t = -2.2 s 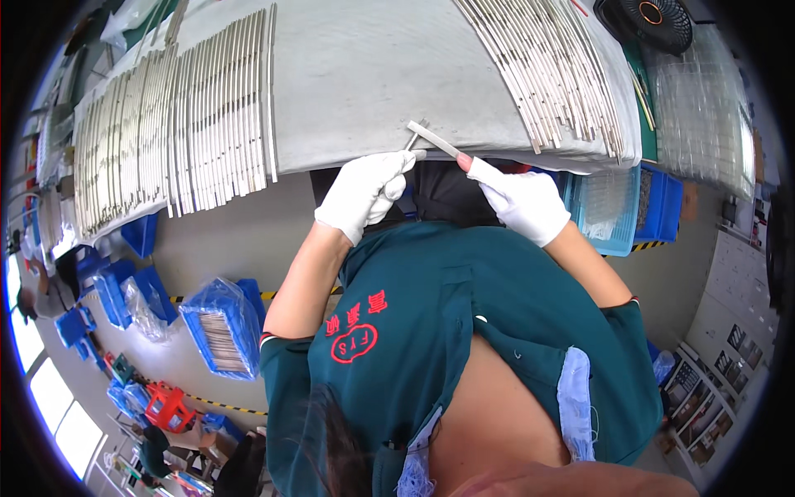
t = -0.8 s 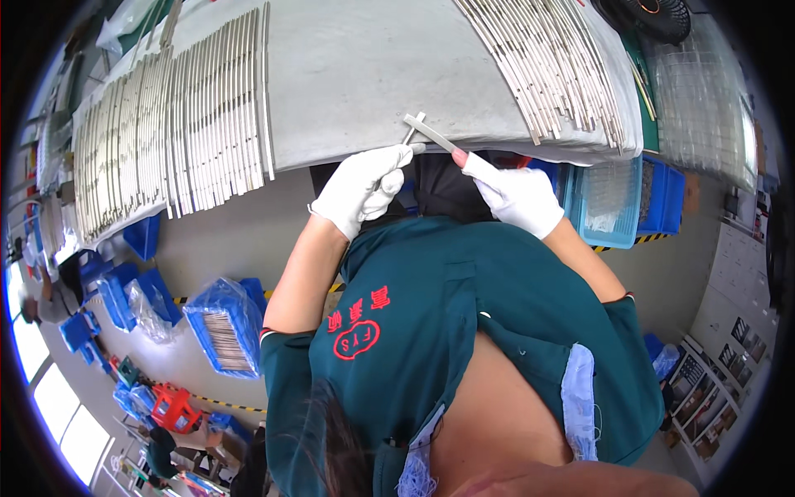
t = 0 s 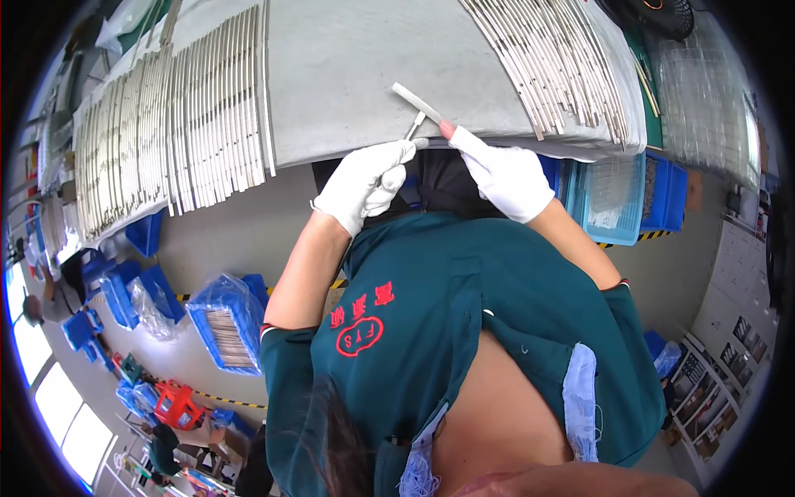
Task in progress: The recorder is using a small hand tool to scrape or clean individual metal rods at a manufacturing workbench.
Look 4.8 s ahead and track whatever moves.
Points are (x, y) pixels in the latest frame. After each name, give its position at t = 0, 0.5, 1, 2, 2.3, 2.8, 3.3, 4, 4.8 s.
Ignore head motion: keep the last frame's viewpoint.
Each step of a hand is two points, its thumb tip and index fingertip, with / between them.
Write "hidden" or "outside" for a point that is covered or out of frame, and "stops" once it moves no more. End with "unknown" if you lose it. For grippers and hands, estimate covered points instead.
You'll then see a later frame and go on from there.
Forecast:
flat metal hand file: (424, 108) (441, 124) (424, 111) (569, 88) (592, 94) (496, 72) (504, 69) (459, 113) (418, 105)
thin metal rod: (410, 134) (411, 135) (412, 137) (446, 211) (455, 55) hidden hidden hidden hidden
thin metal rod: (267, 86) (267, 86) (267, 86) (267, 86) (267, 86) (286, 63) (309, 111) (398, 142) (396, 146)
left hand: (401, 147)/(409, 157) (405, 150)/(419, 155) (408, 149)/(422, 156) (498, 233)/(535, 203) (475, 120)/(503, 102) (316, 167)/(314, 135) (367, 121)/(355, 121) (393, 151)/(403, 160) (391, 164)/(394, 154)
right hand: (469, 157)/(444, 126) (480, 173)/(460, 138) (461, 169)/(441, 128) (554, 134)/(559, 100) (584, 128)/(575, 99) (514, 101)/(492, 79) (514, 95)/(497, 81) (489, 162)/(476, 128) (470, 148)/(440, 121)

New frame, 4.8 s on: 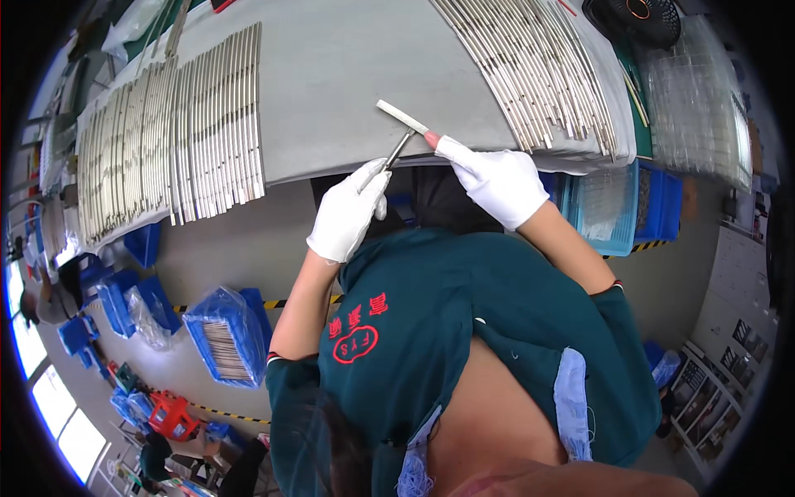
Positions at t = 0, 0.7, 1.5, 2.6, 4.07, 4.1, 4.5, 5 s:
flat metal hand file: (410, 122) (428, 111) (424, 135) (424, 136) (474, 95) (469, 90) (478, 91) (472, 87)
thin metal rod: hidden hidden hidden hidden hidden hidden (297, 80) (254, 103)
thin metal rod: hidden hidden hidden hidden hidden hidden (282, 81) (282, 101)
left hand: (384, 178)/(388, 169) (388, 177)/(388, 167) (386, 173)/(398, 167) (401, 180)/(404, 167) (314, 164)/(268, 134) (319, 167)/(272, 137) (303, 182)/(311, 147) (223, 106)/(239, 78)
right hand: (460, 162)/(431, 136) (467, 156)/(448, 128) (468, 177)/(442, 149) (462, 180)/(440, 146) (488, 133)/(475, 112) (481, 129)/(467, 110) (484, 123)/(468, 105) (475, 123)/(466, 101)

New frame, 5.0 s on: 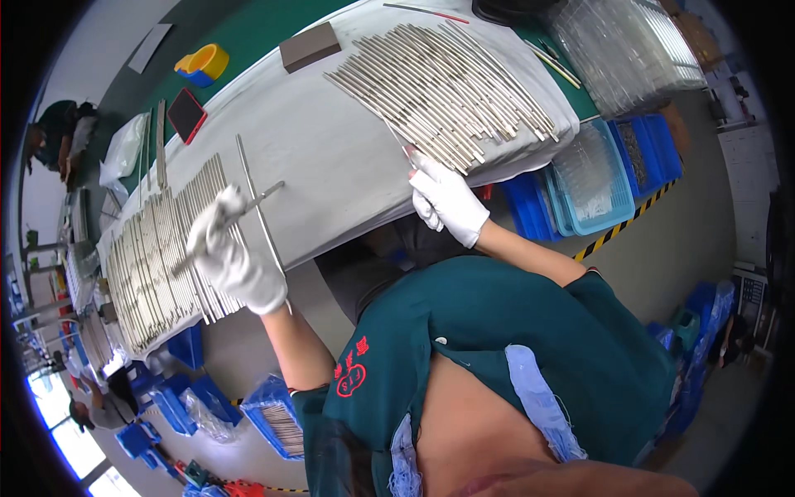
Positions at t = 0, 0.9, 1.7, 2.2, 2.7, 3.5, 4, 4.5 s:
flat metal hand file: (400, 140) (403, 177) (380, 201) (395, 206) (379, 184) (380, 195) (385, 194) (378, 195)
thin metal rod: (230, 224) (373, 242) (373, 223) stops
left hand: (209, 232)/(215, 208) (372, 240)/(388, 239) (371, 234)/(380, 227) (371, 235)/(382, 230) (371, 232)/(380, 224) (372, 233)/(386, 223) stops
right hand: (410, 171)/(404, 153) (445, 212)/(421, 188) (432, 217)/(402, 207) (443, 226)/(414, 213) (425, 209)/(400, 193) (428, 217)/(399, 204) stops

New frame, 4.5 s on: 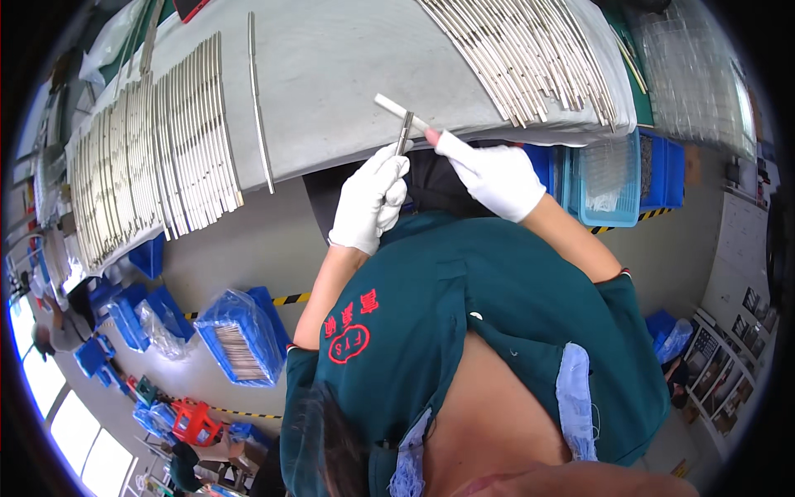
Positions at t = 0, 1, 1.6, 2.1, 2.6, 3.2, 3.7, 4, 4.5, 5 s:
flat metal hand file: (407, 117) (407, 99) (602, 52) (446, 72) (458, 72) (430, 115) (413, 118) (423, 119) (424, 120) (432, 131)
thin metal rod: (400, 148) (402, 148) (412, 82) (454, 56) stops
thin metal rod: (257, 102) (257, 102) (257, 102) (273, 89) (269, 14) (385, 153) (389, 150) (392, 151) stops
left hand: (397, 162)/(409, 151) (400, 162)/(416, 149) (457, 127)/(476, 113) (302, 175)/(298, 147) (279, 18)/(285, 10) (379, 158)/(396, 171) (387, 163)/(390, 152) (388, 165)/(392, 150) (388, 165)/(390, 155) (392, 165)/(399, 154)
right hand: (459, 160)/(432, 133) (449, 157)/(428, 121) (592, 105)/(584, 75) (474, 115)/(449, 93) (477, 104)/(452, 91) (469, 162)/(451, 128) (469, 157)/(442, 136) (477, 156)/(448, 132) (472, 162)/(443, 136) (478, 171)/(454, 142)

